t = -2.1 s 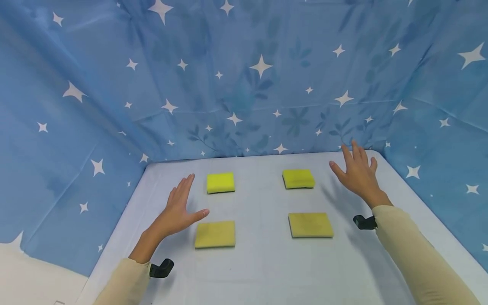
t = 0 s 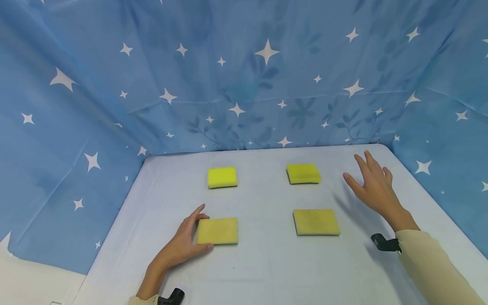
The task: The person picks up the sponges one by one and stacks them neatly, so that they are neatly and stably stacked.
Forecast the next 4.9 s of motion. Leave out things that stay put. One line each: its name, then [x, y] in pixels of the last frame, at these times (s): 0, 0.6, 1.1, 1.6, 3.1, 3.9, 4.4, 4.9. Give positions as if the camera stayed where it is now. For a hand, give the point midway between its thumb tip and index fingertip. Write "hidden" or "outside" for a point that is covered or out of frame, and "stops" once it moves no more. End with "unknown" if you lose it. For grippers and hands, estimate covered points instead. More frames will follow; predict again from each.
flat dull yellow sponge: [316, 222] [316, 222] [316, 222] [316, 222] [316, 222] [315, 219] [307, 213] [292, 211]
right hand: [355, 165] [350, 174] [347, 183] [342, 192] [327, 218] [325, 218] [317, 212] [303, 212]

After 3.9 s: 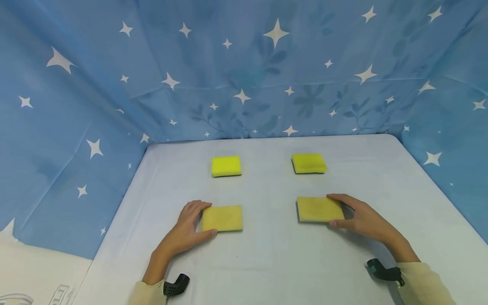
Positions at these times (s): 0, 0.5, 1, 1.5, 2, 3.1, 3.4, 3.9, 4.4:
flat dull yellow sponge: [320, 210] [312, 204] [298, 203] [276, 203] [258, 205] [223, 215] stops
right hand: [331, 210] [324, 204] [310, 203] [288, 204] [270, 205] [235, 215] stops

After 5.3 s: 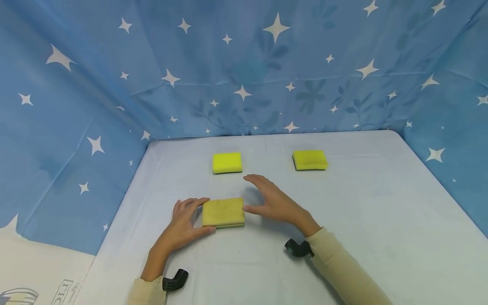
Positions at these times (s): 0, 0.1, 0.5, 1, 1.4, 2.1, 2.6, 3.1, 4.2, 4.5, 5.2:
thick yellow sponge: [310, 160] [310, 160] [310, 160] [310, 160] [310, 160] [310, 160] [310, 160] [307, 162] [293, 160] [285, 163] [272, 170]
right hand: [247, 193] [250, 189] [267, 173] [293, 159] [308, 154] [320, 155] [321, 159] [321, 161] [306, 162] [298, 165] [284, 172]

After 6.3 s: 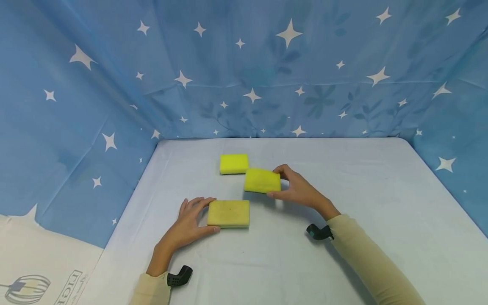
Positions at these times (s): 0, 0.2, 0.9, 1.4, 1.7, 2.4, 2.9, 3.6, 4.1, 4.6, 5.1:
thick yellow sponge: [262, 181] [259, 183] [248, 189] [240, 192] [236, 196] [230, 205] [230, 208] stops
right hand: [274, 184] [271, 187] [259, 192] [252, 195] [248, 198] [242, 207] [243, 210] [242, 209] [242, 200] [246, 187] [247, 176]

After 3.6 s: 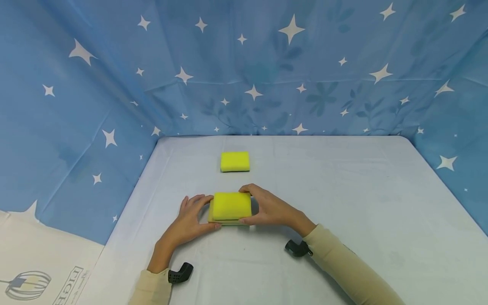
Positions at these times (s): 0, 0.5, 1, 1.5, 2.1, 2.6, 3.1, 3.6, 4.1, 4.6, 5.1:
right hand: [243, 207] [243, 198] [247, 184] [248, 174] [250, 165] [249, 161] stops

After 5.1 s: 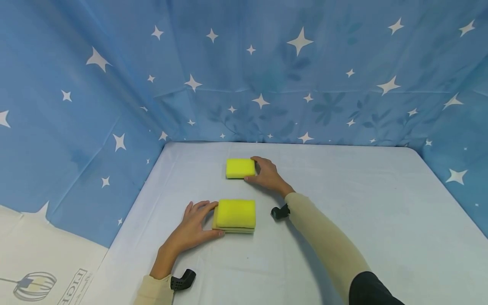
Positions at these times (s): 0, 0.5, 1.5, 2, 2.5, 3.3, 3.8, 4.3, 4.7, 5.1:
bright neon yellow sponge: [241, 169] [244, 169] [250, 171] [250, 174] [251, 176] [252, 177] [250, 180] [246, 187] [241, 195] [238, 202]
right hand: [251, 168] [254, 168] [260, 171] [260, 174] [262, 176] [263, 179] [262, 182] [257, 190] [253, 198] [250, 206]

